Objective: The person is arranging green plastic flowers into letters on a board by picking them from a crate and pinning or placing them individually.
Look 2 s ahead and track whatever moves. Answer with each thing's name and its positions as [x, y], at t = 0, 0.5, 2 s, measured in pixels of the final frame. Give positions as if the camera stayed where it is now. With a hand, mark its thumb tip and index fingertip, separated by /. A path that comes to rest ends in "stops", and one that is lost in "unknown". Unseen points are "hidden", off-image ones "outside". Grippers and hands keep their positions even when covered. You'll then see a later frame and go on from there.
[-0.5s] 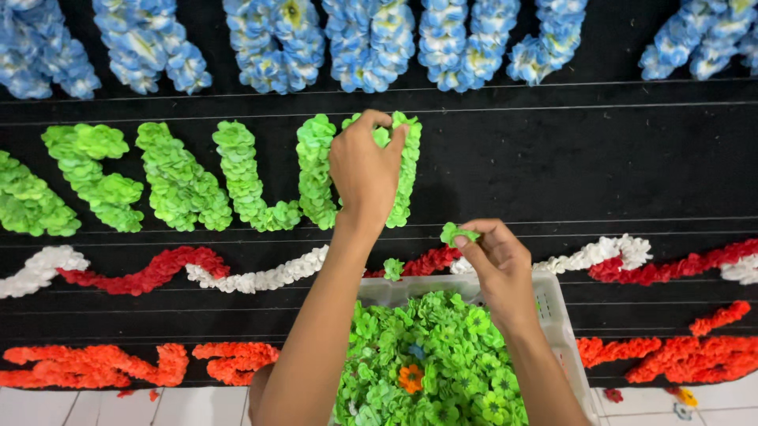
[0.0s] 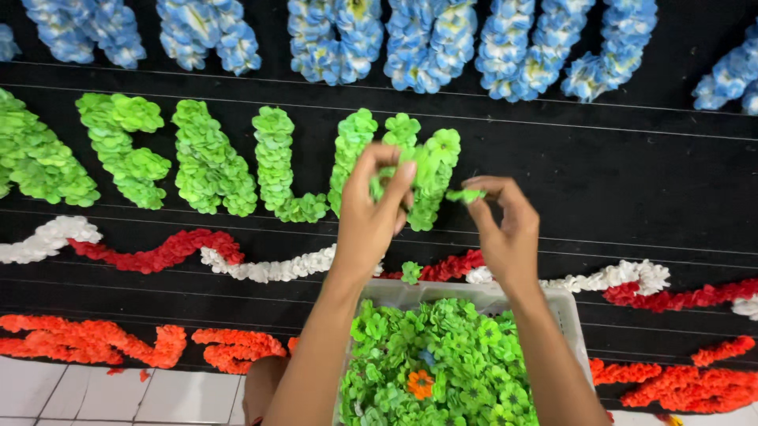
green plastic flower: [465, 195] [447, 141] hidden
small bunch of green plastic flowers: [409, 166] [388, 266] hidden
left hand: [412, 165]/[413, 164] [384, 263]/[387, 256] [335, 404]/[370, 354]
right hand: [469, 195]/[468, 188] [452, 145]/[456, 140] [408, 362]/[389, 354]

